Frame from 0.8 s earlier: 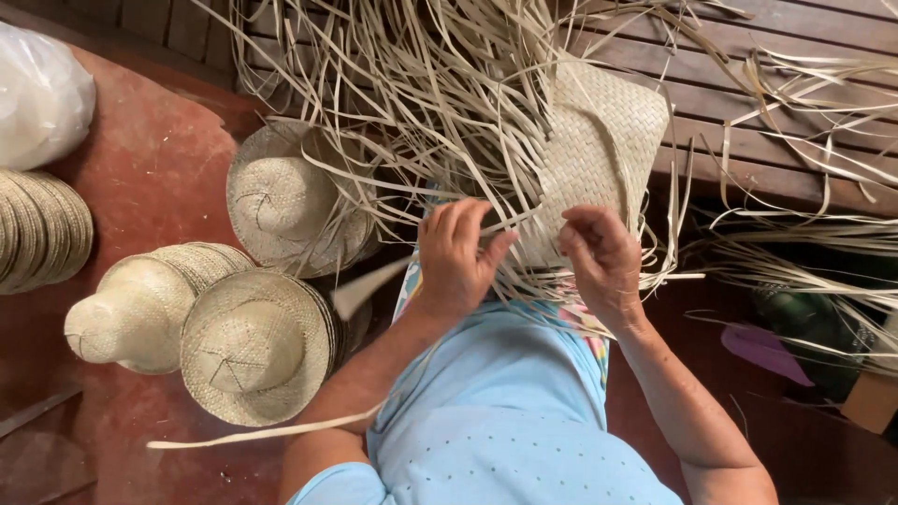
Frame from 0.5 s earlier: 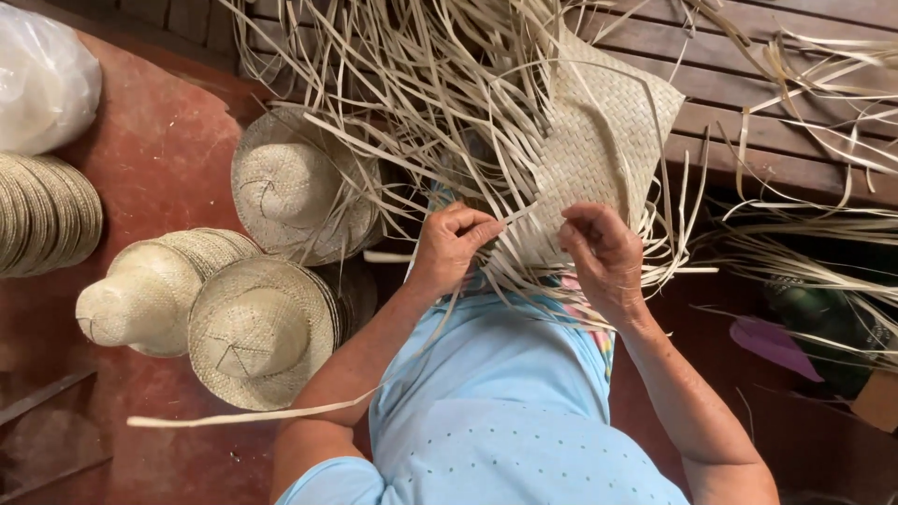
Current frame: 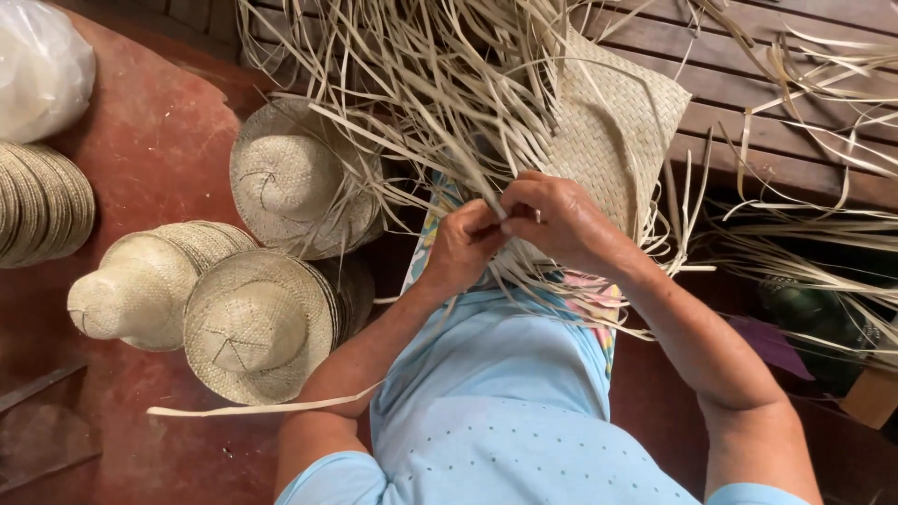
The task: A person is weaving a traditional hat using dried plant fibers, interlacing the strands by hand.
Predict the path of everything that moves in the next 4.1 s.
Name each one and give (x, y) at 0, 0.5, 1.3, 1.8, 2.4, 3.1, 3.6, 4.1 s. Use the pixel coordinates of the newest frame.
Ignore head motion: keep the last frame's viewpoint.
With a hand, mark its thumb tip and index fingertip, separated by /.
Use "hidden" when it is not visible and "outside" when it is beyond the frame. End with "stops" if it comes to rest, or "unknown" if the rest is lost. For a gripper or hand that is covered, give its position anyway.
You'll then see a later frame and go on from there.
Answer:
left hand: (515, 226)/(510, 231) (516, 227)/(517, 222) (523, 218)/(521, 219) (523, 220)/(525, 219) (524, 223)/(523, 224) (516, 214)/(515, 227) (531, 218)/(528, 225) (532, 221)/(531, 224)
right hand: (504, 225)/(503, 213) (518, 218)/(511, 217) (546, 257)/(540, 253) (533, 245)/(550, 243) (541, 224)/(530, 215) (528, 252)/(532, 244) (545, 256)/(573, 259) (541, 244)/(537, 244)

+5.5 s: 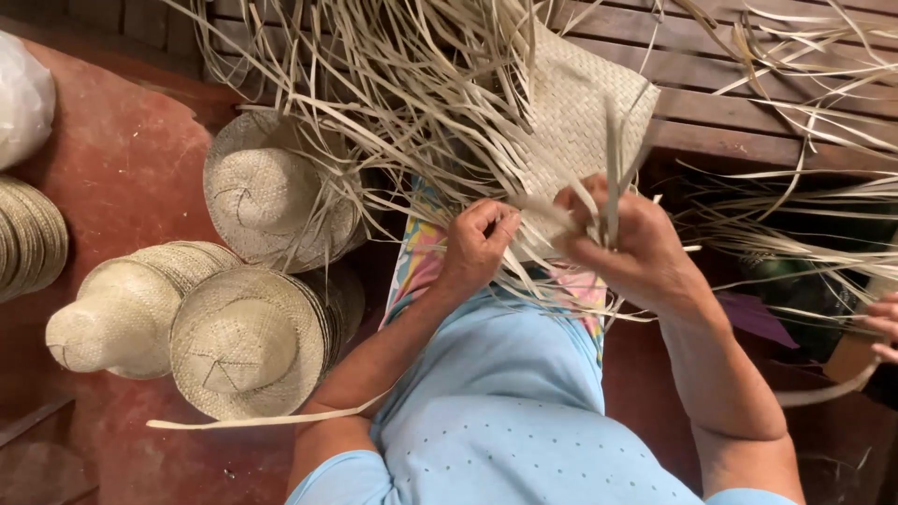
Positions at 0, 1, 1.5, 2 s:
left hand: (514, 216)/(515, 221) (526, 221)/(525, 225) (520, 217)/(507, 230) (521, 221)/(497, 246)
right hand: (551, 250)/(562, 247) (536, 229)/(539, 239) (544, 227)/(534, 232) (533, 204)/(536, 201)

